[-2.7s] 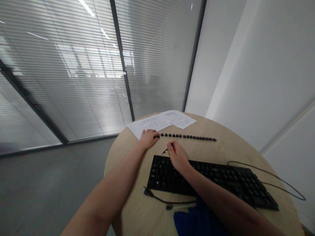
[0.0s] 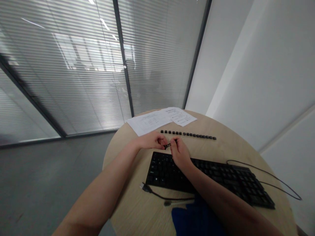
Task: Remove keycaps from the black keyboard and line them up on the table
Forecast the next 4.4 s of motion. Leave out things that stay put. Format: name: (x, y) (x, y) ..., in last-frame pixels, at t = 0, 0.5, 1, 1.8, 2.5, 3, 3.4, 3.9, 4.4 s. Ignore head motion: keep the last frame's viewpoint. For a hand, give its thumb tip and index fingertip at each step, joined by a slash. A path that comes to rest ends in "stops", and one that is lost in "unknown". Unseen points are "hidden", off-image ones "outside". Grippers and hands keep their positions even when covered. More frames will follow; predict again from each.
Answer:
black keycap: (165, 147) (163, 147) (162, 130) (161, 134) stops
left hand: (163, 150)/(166, 147) (161, 149)/(165, 146) (162, 133)/(164, 130) (161, 136)/(162, 135) (162, 136)/(164, 132) (160, 134)/(162, 134) (160, 134)/(163, 134) (162, 134)/(164, 132) (162, 135)/(165, 132)

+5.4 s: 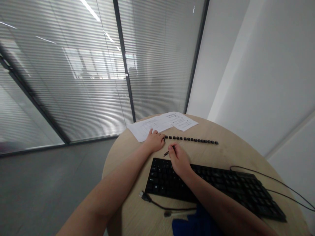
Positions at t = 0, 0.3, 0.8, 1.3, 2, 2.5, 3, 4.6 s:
left hand: (163, 140)/(164, 138) (164, 140)/(164, 139) (164, 140)/(165, 137) (162, 139)/(163, 138) (160, 139)/(163, 137) (162, 141)/(163, 140) (161, 141)/(163, 138) (165, 162)/(160, 160)
right hand: (169, 147)/(168, 150) (169, 147)/(168, 150) (169, 147)/(168, 150) (169, 147)/(168, 151) (174, 144)/(172, 148) (173, 145)/(171, 148) (173, 145)/(171, 148) (168, 154)/(170, 155)

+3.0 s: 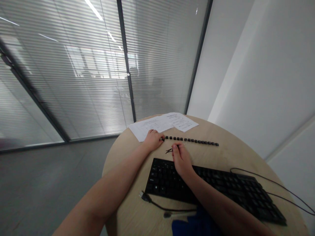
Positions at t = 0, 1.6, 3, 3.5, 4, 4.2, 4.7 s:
keycap puller: (170, 150) (172, 157) (170, 157) (171, 154) (174, 155) (173, 154) (174, 152)
left hand: (162, 141)/(163, 139) (166, 163)/(161, 160) (165, 165)/(161, 163) (164, 164)/(161, 163) (164, 164)/(161, 162) (167, 157)/(166, 156) (169, 157)/(171, 154)
right hand: (173, 146)/(172, 148) (169, 154)/(170, 155) (167, 162)/(169, 165) (167, 159)/(168, 162) (176, 147)/(176, 152) stops

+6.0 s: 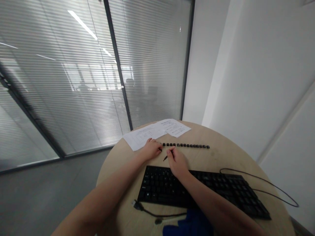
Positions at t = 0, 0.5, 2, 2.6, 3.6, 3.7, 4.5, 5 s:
left hand: (160, 151)/(161, 151) (162, 150)/(163, 150) (156, 147)/(158, 147) (159, 148)/(161, 147) (154, 147)/(158, 145) stops

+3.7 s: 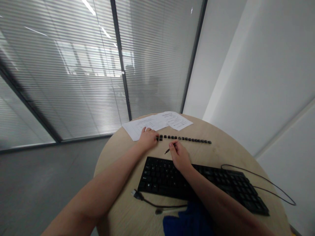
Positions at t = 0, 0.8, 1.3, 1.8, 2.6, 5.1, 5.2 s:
right hand: (170, 144)/(170, 147) (170, 144)/(170, 147) (170, 144)/(169, 148) (170, 144)/(170, 147) (170, 144)/(169, 147) (165, 161)/(167, 163) (164, 162)/(167, 165)

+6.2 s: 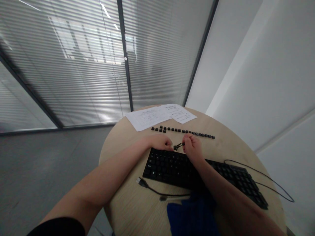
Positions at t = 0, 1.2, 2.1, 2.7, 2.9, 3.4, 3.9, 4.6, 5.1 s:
black keycap: hidden (175, 144) (174, 126) (170, 131) stops
left hand: (173, 150)/(165, 150) (171, 145)/(172, 143) (169, 128)/(171, 126) (168, 134)/(169, 133) (167, 134)/(168, 134) (167, 133)/(167, 133) (168, 131)/(168, 130) (177, 143)/(170, 146) (175, 144)/(170, 147)

